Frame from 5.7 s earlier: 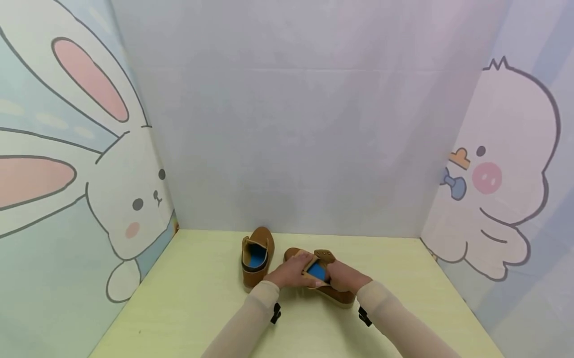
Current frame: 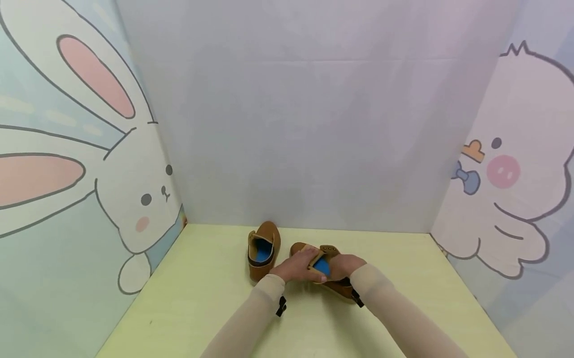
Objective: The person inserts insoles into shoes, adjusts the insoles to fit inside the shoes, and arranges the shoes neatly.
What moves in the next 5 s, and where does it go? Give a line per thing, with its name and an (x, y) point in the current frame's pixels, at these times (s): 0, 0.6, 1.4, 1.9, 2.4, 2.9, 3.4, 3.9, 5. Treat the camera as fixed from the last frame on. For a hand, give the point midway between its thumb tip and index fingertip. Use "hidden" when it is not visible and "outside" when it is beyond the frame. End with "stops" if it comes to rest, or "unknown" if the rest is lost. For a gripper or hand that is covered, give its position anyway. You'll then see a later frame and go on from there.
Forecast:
left hand: (324, 267) (325, 267) (317, 257) (322, 264) (327, 269) (327, 268) (329, 262) (328, 268) (316, 270)
right hand: (331, 278) (339, 259) (340, 260) (341, 260) (343, 260) (333, 260) (329, 266) (326, 265) (344, 267)

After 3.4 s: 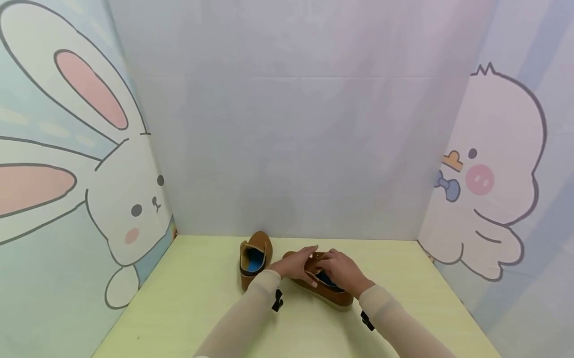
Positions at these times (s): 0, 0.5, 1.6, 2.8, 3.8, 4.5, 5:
brown leather shoe: (318, 279) (318, 280) (320, 279) (311, 277) (300, 272) stops
blue insole: (326, 278) (326, 278) (326, 278) (312, 279) (300, 278) hidden hidden
left hand: (320, 269) (320, 276) (308, 277) (302, 272) (298, 262) (301, 268) (300, 268)
right hand: (320, 273) (317, 272) (335, 274) (324, 279) (309, 279) (336, 281) (350, 284)

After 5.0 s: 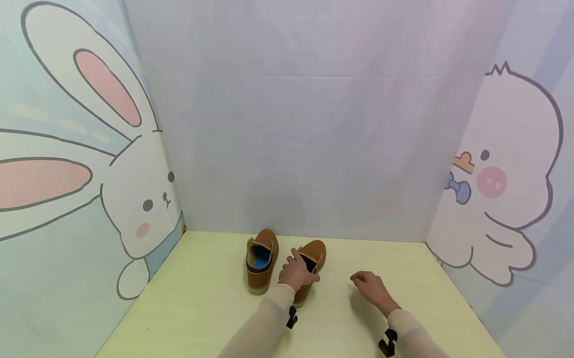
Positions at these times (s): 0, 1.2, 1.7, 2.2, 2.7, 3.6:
brown leather shoe: (308, 271) (306, 245) (277, 219) (235, 218) (229, 239) (233, 254)
left hand: (306, 266) (300, 244) (270, 222) (227, 218) (221, 239) (226, 252)

